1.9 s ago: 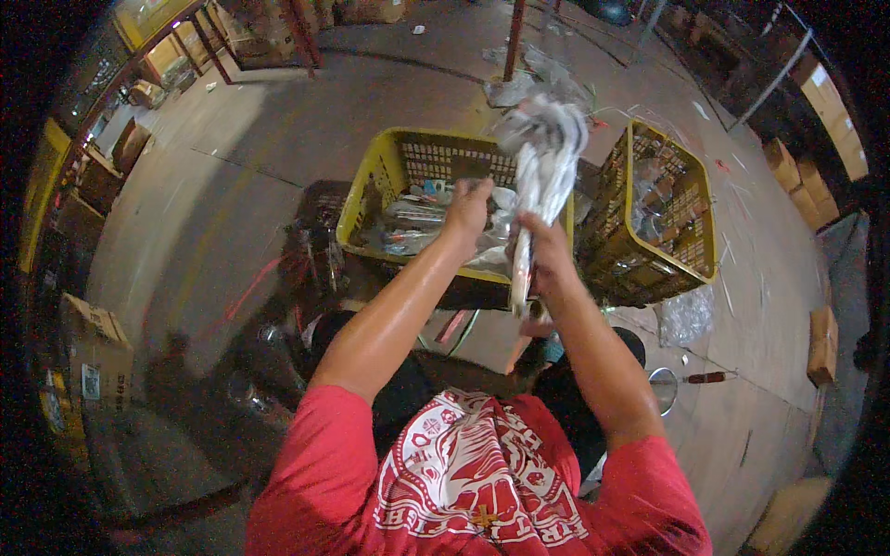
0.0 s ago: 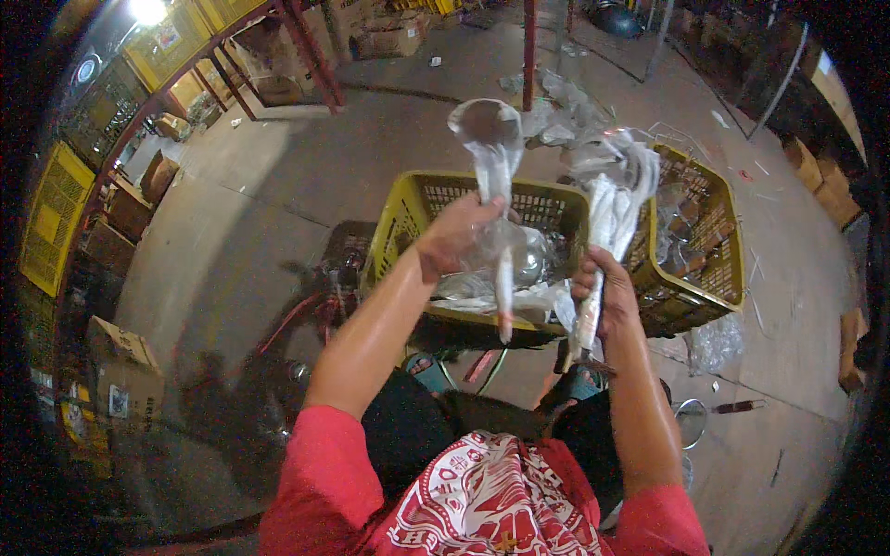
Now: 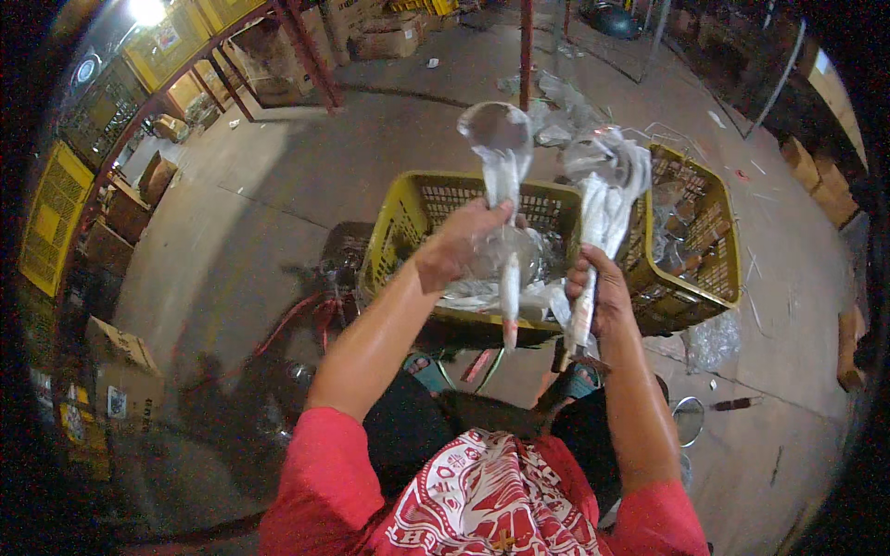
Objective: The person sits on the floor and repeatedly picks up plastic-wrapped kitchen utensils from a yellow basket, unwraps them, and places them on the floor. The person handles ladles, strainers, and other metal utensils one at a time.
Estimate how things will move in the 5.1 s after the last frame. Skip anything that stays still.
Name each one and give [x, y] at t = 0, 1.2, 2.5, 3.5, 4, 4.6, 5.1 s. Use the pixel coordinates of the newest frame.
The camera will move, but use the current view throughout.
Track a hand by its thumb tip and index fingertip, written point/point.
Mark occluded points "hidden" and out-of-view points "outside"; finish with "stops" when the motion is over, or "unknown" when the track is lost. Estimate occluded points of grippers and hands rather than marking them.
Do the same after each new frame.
bunch of plastic-wrapped ladles: [604, 215] [646, 220] [611, 206] [528, 242] [507, 212] [695, 232] [649, 401]
ladle in a loose white plastic sleeve: [502, 188] [612, 240] [541, 231] [504, 228] [513, 189] [522, 222] [529, 248]
left hand: [509, 205]/[518, 218] [494, 206]/[476, 196] [525, 245]/[528, 228] [511, 223]/[532, 222] [512, 184]/[497, 182] [577, 253]/[571, 217] [530, 326]/[531, 305]
right hand: [585, 244]/[585, 254] [608, 243]/[612, 236] [572, 251]/[583, 237] [520, 302]/[520, 293] [529, 295]/[546, 251] [672, 317]/[684, 305] [621, 436]/[623, 436]

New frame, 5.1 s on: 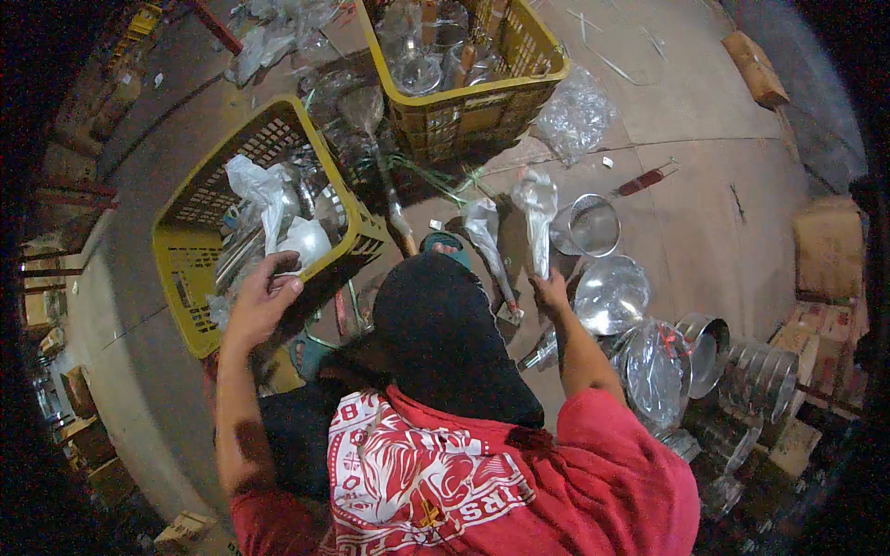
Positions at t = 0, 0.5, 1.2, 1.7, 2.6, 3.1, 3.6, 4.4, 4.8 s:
bunch of plastic-wrapped ladles: [537, 222] [533, 237] [526, 239] [510, 244] [509, 245] [516, 244] [515, 241] [516, 242] [531, 231]
right hand: [531, 276]/[535, 272] [531, 288]/[535, 287] [521, 293]/[515, 288] [522, 289]/[537, 279] [509, 292]/[516, 282] [513, 285]/[520, 286] [541, 285]/[548, 273] [520, 281]/[539, 275] [528, 266]/[544, 267]

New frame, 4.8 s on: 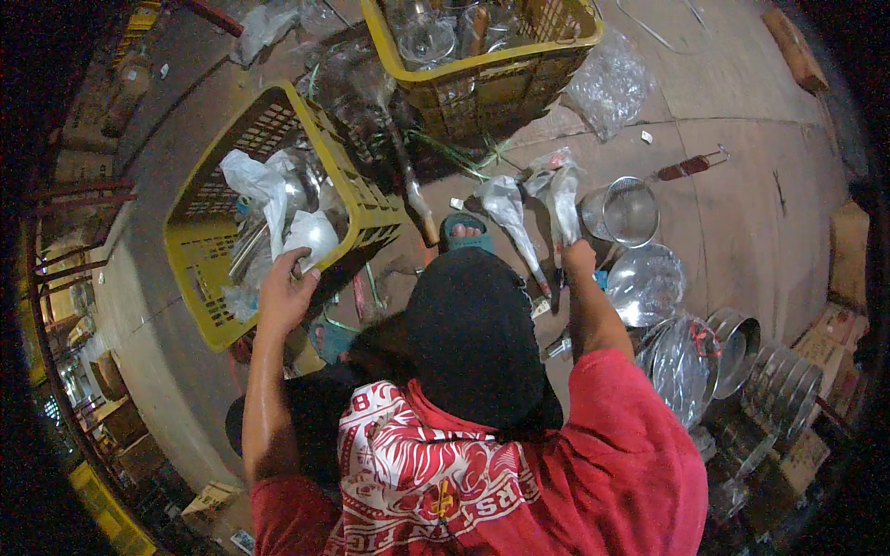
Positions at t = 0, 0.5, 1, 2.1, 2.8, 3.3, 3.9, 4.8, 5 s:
bunch of plastic-wrapped ladles: [562, 208] [551, 219] [427, 240] stops
left hand: [313, 274]/[305, 252] [315, 271]/[305, 250] [316, 273]/[307, 253] [359, 448]/[355, 430] [370, 487]/[420, 448] [300, 485]/[294, 473] outside [333, 553]/[332, 538] [315, 548]/[313, 532]
right hand: [557, 247]/[575, 248] [543, 262]/[555, 255] [517, 255]/[527, 251] [487, 381]/[483, 348] [583, 436]/[551, 339] [509, 490]/[513, 456] unknown

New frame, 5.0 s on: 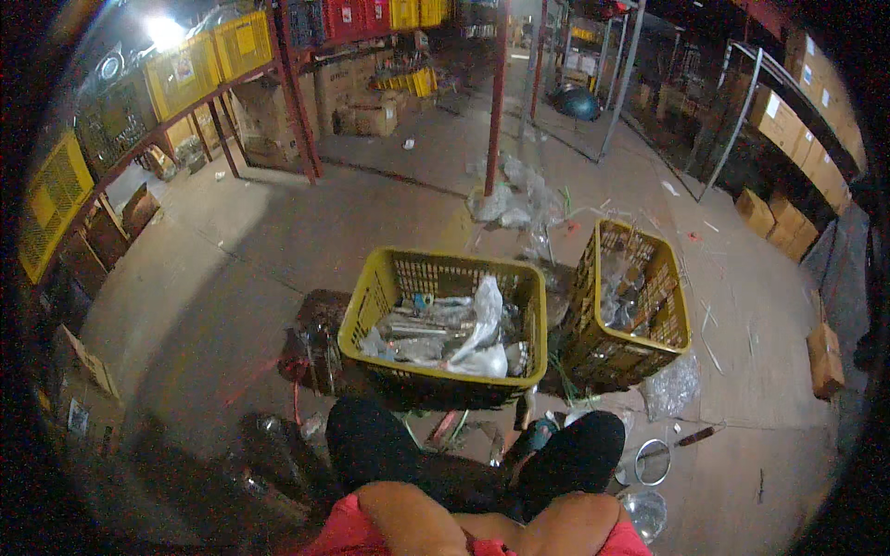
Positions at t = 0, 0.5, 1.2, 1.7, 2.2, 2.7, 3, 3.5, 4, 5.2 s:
ladle in a loose white plastic sleeve: [485, 317] [485, 317] [476, 276] [539, 281] [592, 251] hidden hidden hidden hidden hidden
left hand: [440, 517]/[442, 506] [430, 435]/[426, 421] [454, 308]/[450, 309] [507, 366]/[507, 358] [450, 344]/[452, 331] [438, 349]/[439, 329] [445, 357]/[439, 327] [451, 356]/[450, 328] [456, 326]/[458, 315] [452, 309]/[447, 298]
right hand: [427, 485]/[426, 478] [521, 460]/[518, 445] [471, 425]/[465, 399] [550, 324]/[552, 318] [602, 289]/[631, 271] [490, 396]/[490, 369] [488, 396]/[487, 367] [483, 403]/[479, 378] [474, 425]/[468, 396] [478, 410]/[476, 380]

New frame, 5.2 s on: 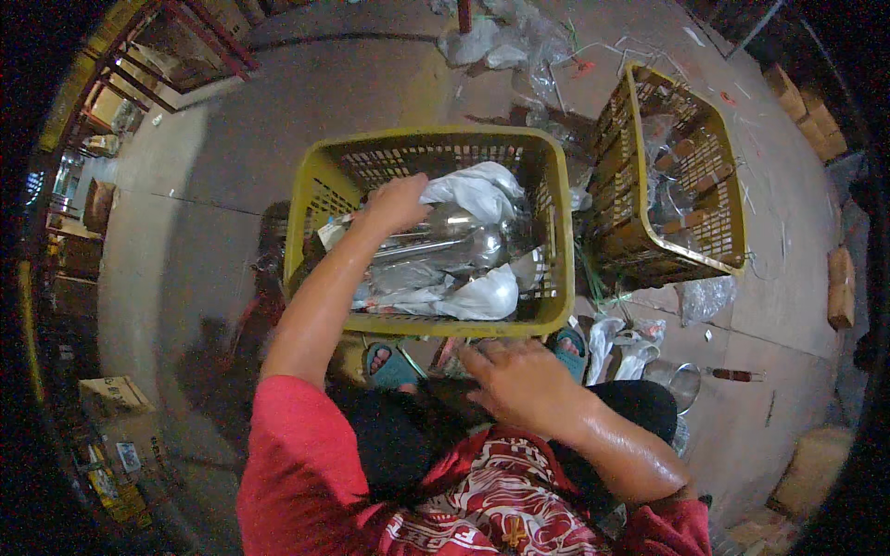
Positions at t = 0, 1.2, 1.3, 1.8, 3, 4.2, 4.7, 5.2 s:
white plastic-wrapped ladle: [452, 190] [714, 316] [659, 359] [602, 356] hidden hidden hidden hidden
steel ladle with plastic wrap and tag: hidden hidden hidden hidden [460, 290] [467, 237] [417, 255] [453, 236]
large ladle in white plastic wrap: [480, 296] [480, 296] [480, 296] [480, 296] [480, 296] [489, 232] [392, 250] [421, 216]
left hand: [430, 208]/[422, 191] [460, 308]/[464, 290] [464, 326]/[459, 305] [473, 346]/[465, 315] [427, 287]/[430, 271] [484, 269]/[462, 238] [382, 233]/[454, 249] [439, 230]/[483, 240]
right hand: [480, 394]/[472, 346] [683, 399]/[671, 400] [640, 414]/[630, 414] [586, 394]/[588, 399] [605, 463]/[604, 451] [678, 420]/[676, 412] [478, 367]/[487, 320] [467, 367]/[477, 335]

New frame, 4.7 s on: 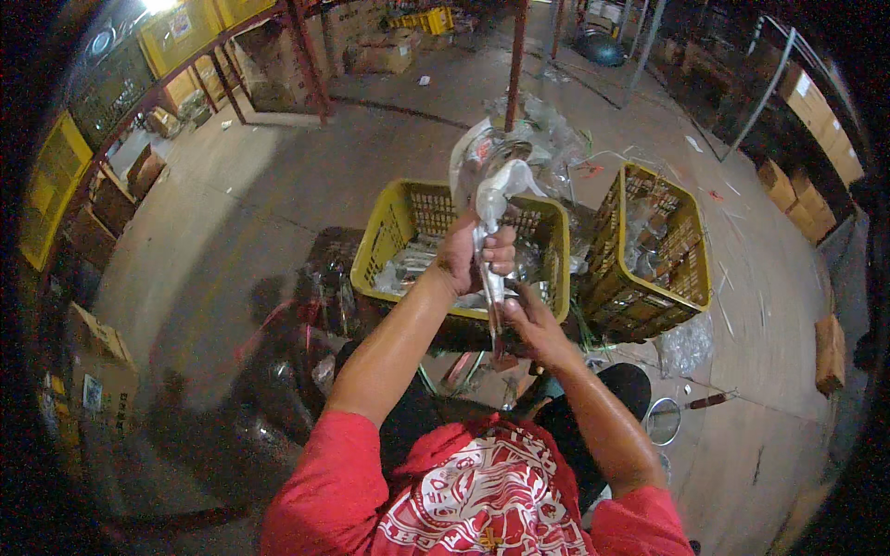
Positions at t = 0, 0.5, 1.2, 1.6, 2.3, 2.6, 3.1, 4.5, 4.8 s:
steel ladle with plastic wrap and tag: [489, 215] [505, 216] [543, 226] [545, 211] [509, 210] [520, 213] [530, 228] [334, 290] [337, 301]
large ladle in white plastic wrap: [484, 202] [492, 203] [473, 215] [480, 216] [503, 201] [475, 202] [504, 213] [500, 243] [500, 243]
left hand: [478, 197]/[509, 213] [500, 209]/[519, 225] [496, 217]/[503, 221] [496, 213]/[501, 219] [515, 209]/[506, 211] [486, 207]/[489, 216] [519, 230]/[523, 232] [336, 307]/[341, 310] [342, 311]/[345, 317]
right hand: [507, 302]/[511, 289] [498, 309]/[504, 299] [541, 292]/[545, 283] [549, 277]/[561, 264] [511, 281]/[506, 271] [535, 257]/[526, 259] [526, 279]/[514, 280] [484, 295]/[490, 289] [488, 297]/[494, 294]

